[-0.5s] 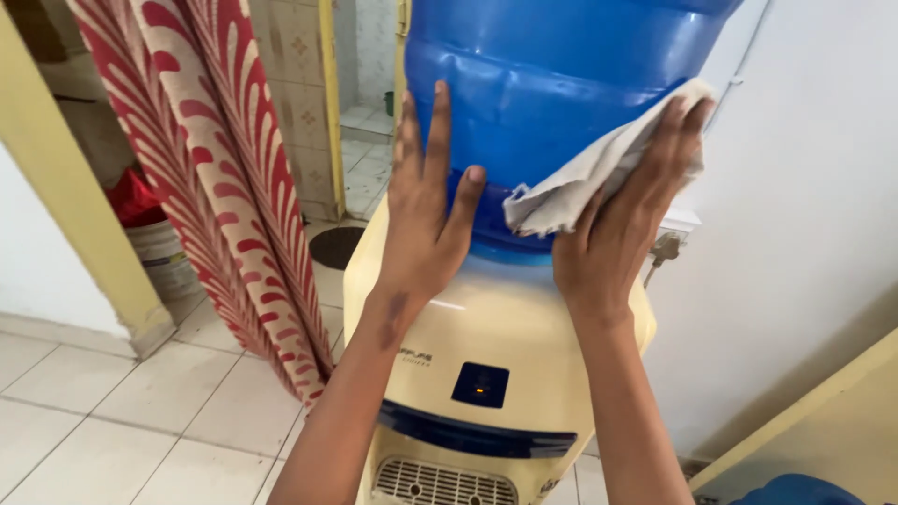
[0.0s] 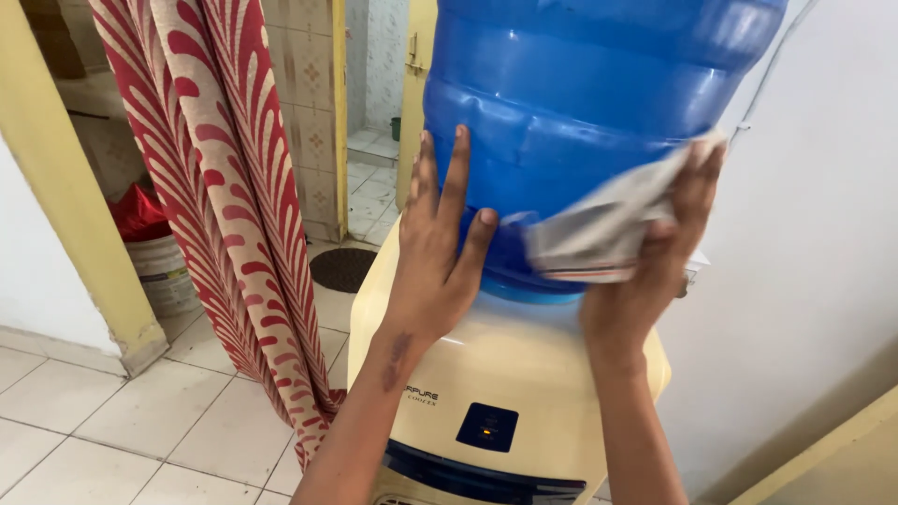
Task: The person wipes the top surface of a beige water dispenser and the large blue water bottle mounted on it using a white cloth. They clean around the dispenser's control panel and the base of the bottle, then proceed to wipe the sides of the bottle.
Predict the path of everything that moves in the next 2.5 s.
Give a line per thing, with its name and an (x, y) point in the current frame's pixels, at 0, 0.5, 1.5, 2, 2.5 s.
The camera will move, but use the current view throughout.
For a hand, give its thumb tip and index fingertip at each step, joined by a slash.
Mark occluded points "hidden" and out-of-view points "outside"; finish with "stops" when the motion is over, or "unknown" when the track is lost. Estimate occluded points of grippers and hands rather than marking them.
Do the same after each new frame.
white cloth: (620, 217) (645, 68) (666, 204) (625, 160) (582, 177)
left hand: (490, 205)/(455, 129) (485, 207)/(452, 129) (657, 237)/(717, 192) (589, 203)/(624, 150) (571, 184)/(580, 110)
right hand: (624, 224)/(659, 153) (602, 81)/(731, 17) (705, 254)/(811, 186) (612, 192)/(666, 148) (667, 193)/(715, 153)

